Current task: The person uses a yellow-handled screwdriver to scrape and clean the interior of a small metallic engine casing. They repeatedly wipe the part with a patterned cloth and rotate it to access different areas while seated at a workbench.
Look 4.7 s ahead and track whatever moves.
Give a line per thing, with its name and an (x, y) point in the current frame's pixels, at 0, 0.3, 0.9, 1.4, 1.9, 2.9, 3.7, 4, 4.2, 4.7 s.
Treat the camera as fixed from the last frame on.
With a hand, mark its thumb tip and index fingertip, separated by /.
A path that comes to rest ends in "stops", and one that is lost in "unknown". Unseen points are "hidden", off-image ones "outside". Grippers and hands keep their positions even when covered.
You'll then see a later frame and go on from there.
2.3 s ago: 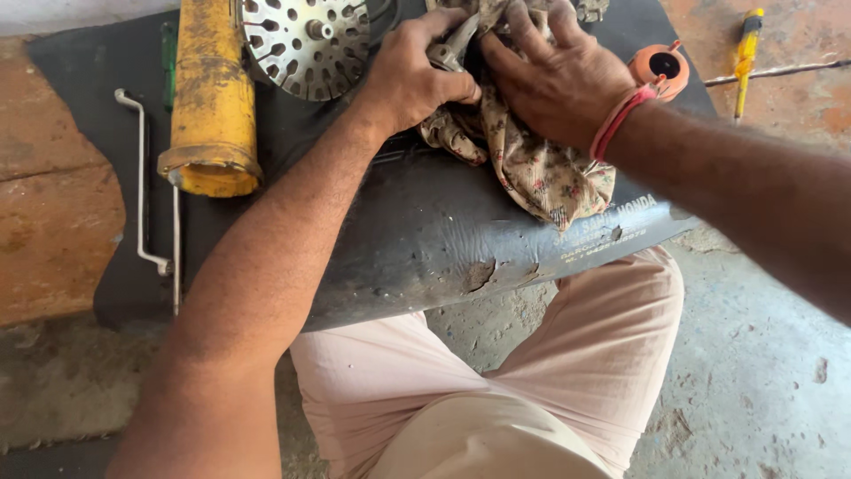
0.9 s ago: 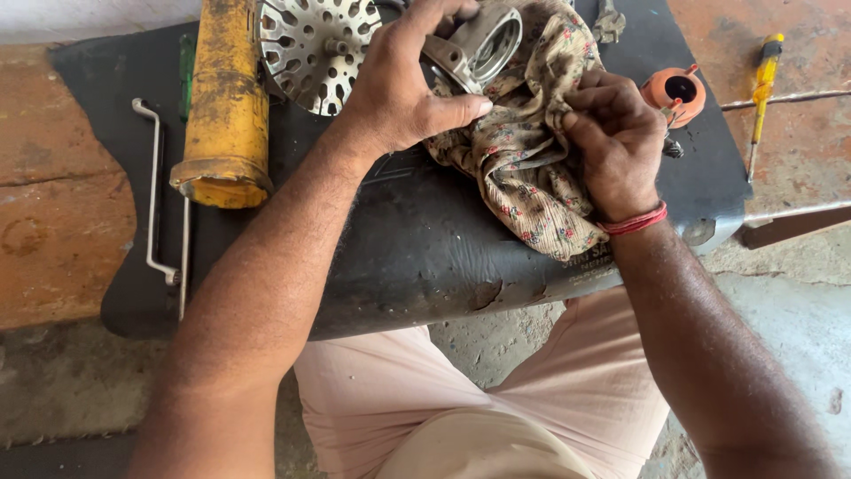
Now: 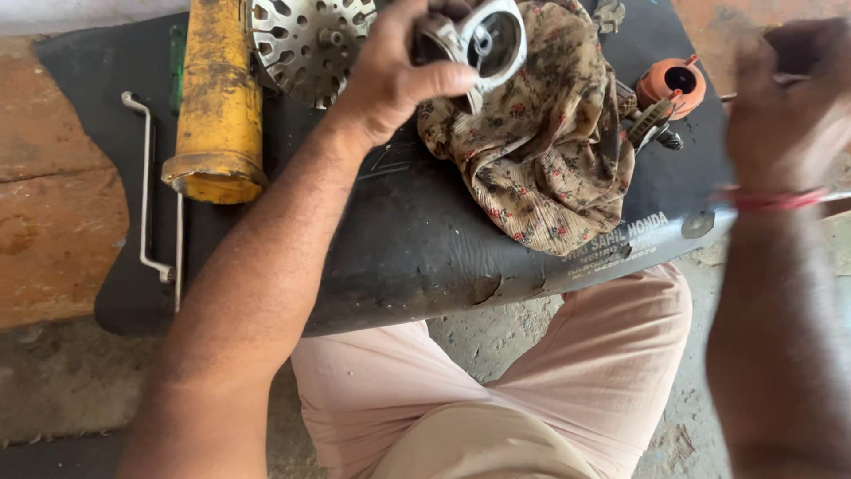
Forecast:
small metal engine casing: (479, 47) (483, 58) (462, 63) (455, 64) (461, 66) stops
yellow-handled screwdriver: (769, 90) (769, 90) (710, 95) (622, 101) (631, 89) (620, 110) (622, 132) (630, 77) (615, 129) (624, 130)
left hand: (456, 85)/(460, 29) (480, 113)/(476, 35) (470, 107)/(460, 39) (475, 116)/(451, 39) (476, 118)/(455, 35) (473, 116)/(460, 36) stops
right hand: (751, 70)/(757, 63) (754, 136)/(785, 116) (804, 62)/(789, 52) (544, 87)/(541, 69) (520, 92)/(521, 71) (516, 102)/(511, 84) (518, 107)/(512, 93) (530, 82)/(524, 69) (515, 112)/(512, 92) (516, 105)/(511, 90)

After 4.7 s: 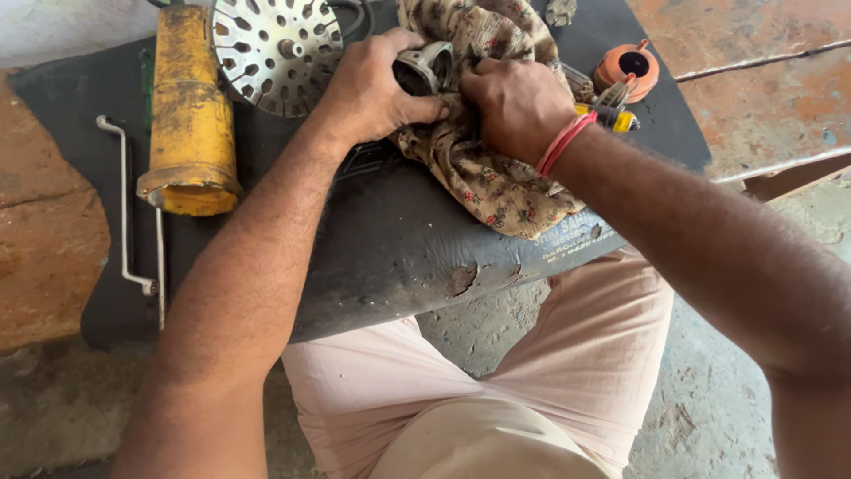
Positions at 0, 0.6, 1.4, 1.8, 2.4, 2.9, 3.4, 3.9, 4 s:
small metal engine casing: (424, 69) (422, 70) (426, 67) (425, 71) (417, 51) (421, 69) (433, 43) stops
yellow-handled screwdriver: (578, 110) (582, 94) (579, 113) (576, 112) (549, 133) (599, 103) (583, 103) (589, 85) (586, 86)
left hand: (441, 113)/(418, 44) (439, 116)/(419, 46) (440, 114)/(420, 45) (438, 113)/(417, 42) (450, 81)/outside (426, 37)/(417, 18) (457, 35)/(435, 10) (451, 38)/(431, 18) (451, 39)/(430, 18)
right hand: (480, 99)/(474, 86) (485, 96)/(479, 79) (481, 106)/(473, 79) (480, 103)/(477, 90) (497, 103)/(497, 96) (491, 82)/(481, 71) (486, 99)/(478, 89) stops

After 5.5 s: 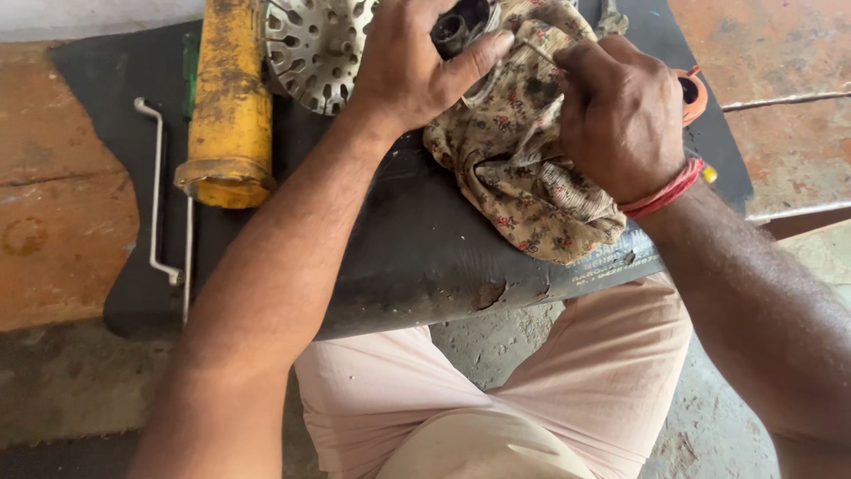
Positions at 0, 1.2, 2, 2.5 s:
yellow-handled screwdriver: (622, 110) (638, 129) (629, 114) (624, 144)
right hand: (578, 73)/(568, 70) (518, 124)/(527, 116) (501, 124)/(524, 100) (489, 136)/(520, 110)

